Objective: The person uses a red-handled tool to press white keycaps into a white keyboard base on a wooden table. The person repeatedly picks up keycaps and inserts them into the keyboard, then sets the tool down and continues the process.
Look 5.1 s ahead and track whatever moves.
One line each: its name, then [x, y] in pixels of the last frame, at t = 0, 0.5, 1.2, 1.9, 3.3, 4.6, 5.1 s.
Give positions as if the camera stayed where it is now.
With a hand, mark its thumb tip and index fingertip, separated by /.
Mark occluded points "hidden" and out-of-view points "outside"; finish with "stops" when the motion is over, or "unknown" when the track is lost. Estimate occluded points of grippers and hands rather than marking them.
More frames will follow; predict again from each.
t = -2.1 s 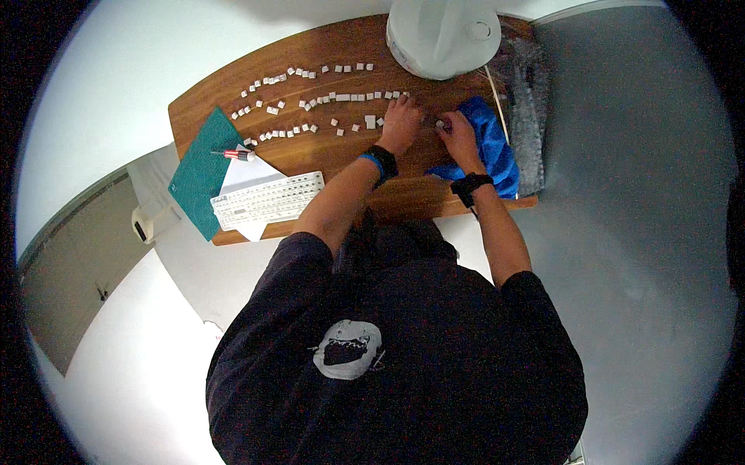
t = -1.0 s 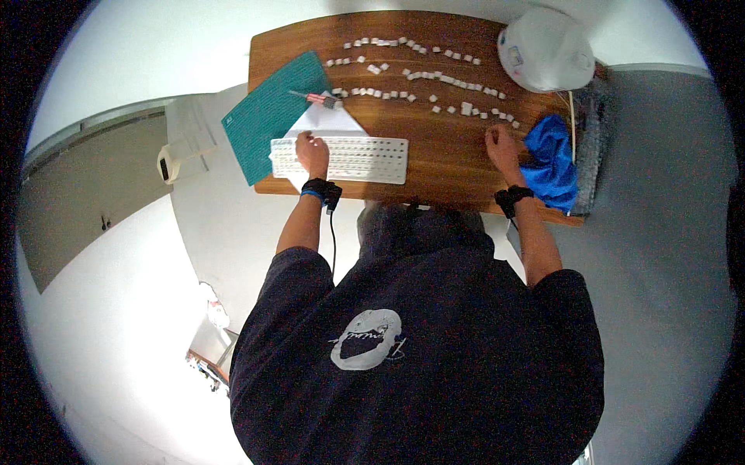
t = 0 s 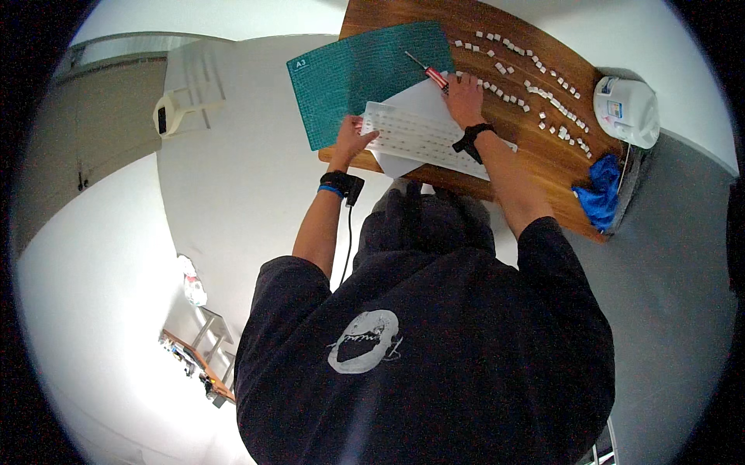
white keyboard base: [433, 139] [442, 133] [441, 134] [460, 198] [452, 109] [470, 107] [461, 121]
red-handled screwdriver: [433, 74] [451, 106] [476, 128] [492, 129] [508, 137] [533, 126] [517, 148]
left hand: [380, 132]/[362, 120] [387, 116]/[384, 107] [376, 106]/[382, 103] [430, 118]/[438, 119] [388, 83]/[399, 67] [392, 70]/[398, 58] [388, 69]/[398, 65]
right hand: [448, 92]/[453, 75] [455, 121]/[467, 113] [478, 139]/[485, 131] [478, 140]/[478, 120] [493, 147]/[500, 137] [513, 131]/[518, 126] [508, 155]/[512, 145]

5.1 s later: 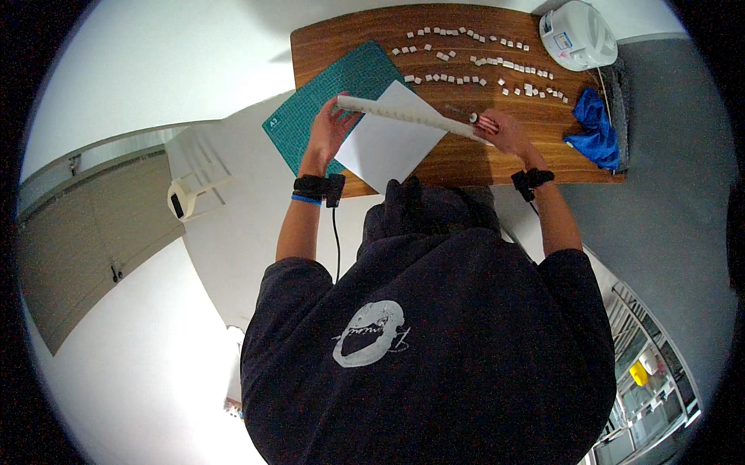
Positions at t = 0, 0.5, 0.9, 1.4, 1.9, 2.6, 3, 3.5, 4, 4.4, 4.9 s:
white keyboard base: [413, 117] [431, 133] [437, 135] [447, 141] [446, 138] [448, 138] [445, 137] stops
red-handled screwdriver: [478, 120] [468, 152] [455, 141] [406, 137] [404, 138] [393, 136] stops
left hand: [336, 101]/[346, 94] [365, 128]/[369, 115] [369, 127]/[371, 114] [375, 127]/[379, 120] [373, 127]/[379, 119] [374, 127]/[381, 121] [374, 127]/[378, 120] [372, 129]/[379, 121] [370, 134]/[386, 131] stops
right hand: [477, 131]/[478, 121] [484, 160]/[478, 149] [458, 154]/[459, 143] [413, 144]/[405, 132] [408, 145]/[402, 134] [398, 145]/[396, 138] [392, 145]/[394, 143] [398, 145]/[398, 140] [391, 143]/[395, 137] [392, 141]/[392, 135] [393, 138]/[394, 131]

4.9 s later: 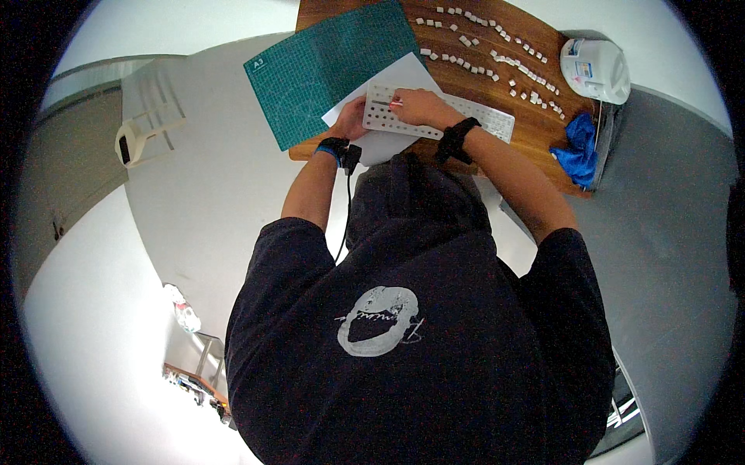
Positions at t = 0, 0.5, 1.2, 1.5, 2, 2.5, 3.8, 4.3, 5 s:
white keyboard base: [439, 116] [441, 116] [439, 118] [443, 119] [439, 113] [440, 117] [428, 121] [444, 156] [442, 137]
red-handled screwdriver: [395, 103] [389, 107] [406, 115] [400, 111] [384, 107] [380, 113] [435, 105] [472, 97] [465, 99]
left hand: [368, 97]/[386, 97] [370, 98]/[384, 94] [369, 96]/[385, 95] [366, 98]/[372, 90] [359, 98]/[361, 92] [366, 98]/[371, 90] [372, 110]/[371, 97] [374, 150]/[384, 146] [377, 117]/[373, 107]
right hand: [396, 108]/[397, 101] [393, 115]/[395, 111] [416, 125]/[410, 111] [407, 118]/[405, 108] [391, 119]/[390, 108] [386, 120]/[386, 111] [433, 109]/[432, 103] [467, 103]/[470, 94] [465, 108]/[467, 101]

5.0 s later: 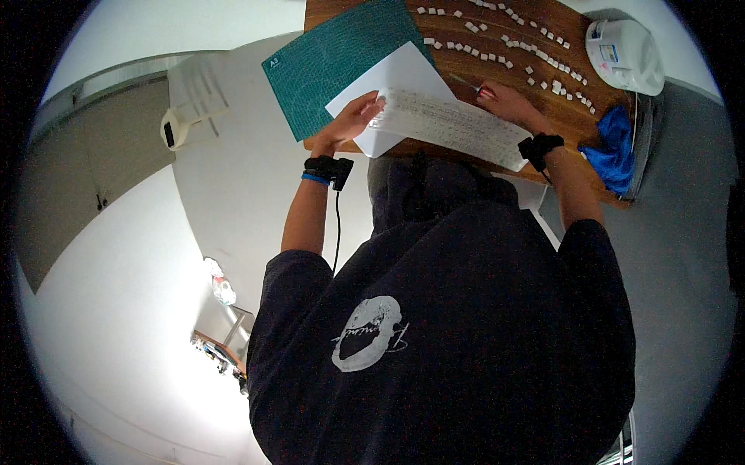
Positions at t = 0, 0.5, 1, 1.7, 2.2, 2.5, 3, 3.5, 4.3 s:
white keyboard base: [452, 126] [438, 120] [443, 111] [444, 118] [444, 117] [444, 119] [452, 125] stops
red-handled screwdriver: [480, 88] [430, 98] [407, 100] [403, 92] [403, 92] [399, 92] [400, 90] [397, 93] [402, 98]
left hand: [383, 106]/[384, 96] [373, 96]/[387, 92] [381, 93]/[391, 82] [386, 91]/[391, 76] [386, 91]/[390, 77] [391, 93]/[391, 76] [393, 95]/[392, 77] [401, 98]/[396, 73] [402, 100]/[397, 75]
right hand: [479, 96]/[484, 90] [437, 106]/[430, 92] [413, 107]/[408, 97] [410, 100]/[408, 89] [415, 104]/[412, 93] [408, 103]/[408, 96] [408, 95]/[412, 92] [410, 100]/[412, 98] [412, 103]/[417, 106]

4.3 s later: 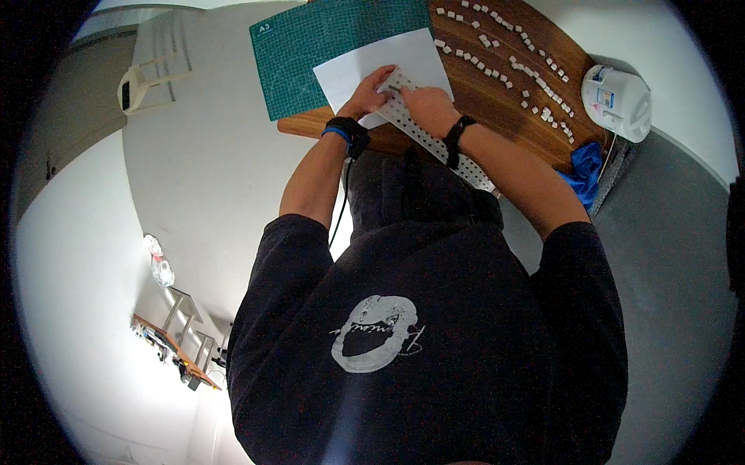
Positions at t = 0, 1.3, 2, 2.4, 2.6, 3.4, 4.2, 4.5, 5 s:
red-handled screwdriver: [400, 94] [418, 91] [418, 97] [449, 86] [457, 95] [453, 101] stops
white keycap: hidden hidden hidden hidden hidden [359, 71] [389, 62] [421, 60] [444, 40]
left hand: [397, 94]/[397, 68] [415, 97]/[413, 74] [403, 92]/[399, 78] [398, 91]/[393, 81] [390, 87]/[388, 82] [362, 80]/[360, 74] [387, 70]/[385, 62] [424, 66]/[424, 57] [421, 59]/[419, 49]
right hand: [410, 102]/[413, 105] [424, 97]/[429, 95] [428, 106]/[430, 100] [454, 96]/[451, 83] [463, 103]/[464, 91] [460, 115]/[460, 94] stops

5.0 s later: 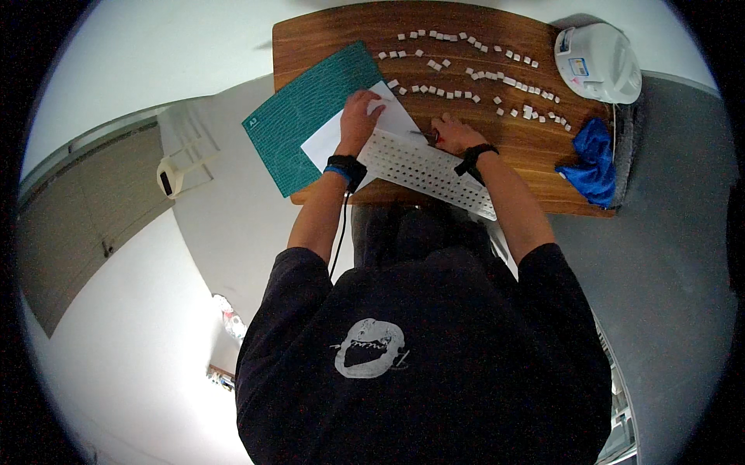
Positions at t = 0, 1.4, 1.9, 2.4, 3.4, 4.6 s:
white keyboard base: [428, 170] [424, 165] [426, 163] [424, 158] [428, 157] [414, 149]
red-handled screwdriver: [432, 135] hidden hidden hidden hidden [398, 125]
left hand: [382, 109]/[377, 101] [366, 135]/[370, 133] [367, 139]/[370, 133] [363, 134]/[369, 131] [361, 134]/[364, 131] [350, 136]/[349, 132]
right hand: [438, 146]/[436, 125] [405, 161]/[392, 151] [399, 164]/[389, 152] [389, 159]/[387, 150] [396, 160]/[395, 154] [411, 135]/[406, 121]

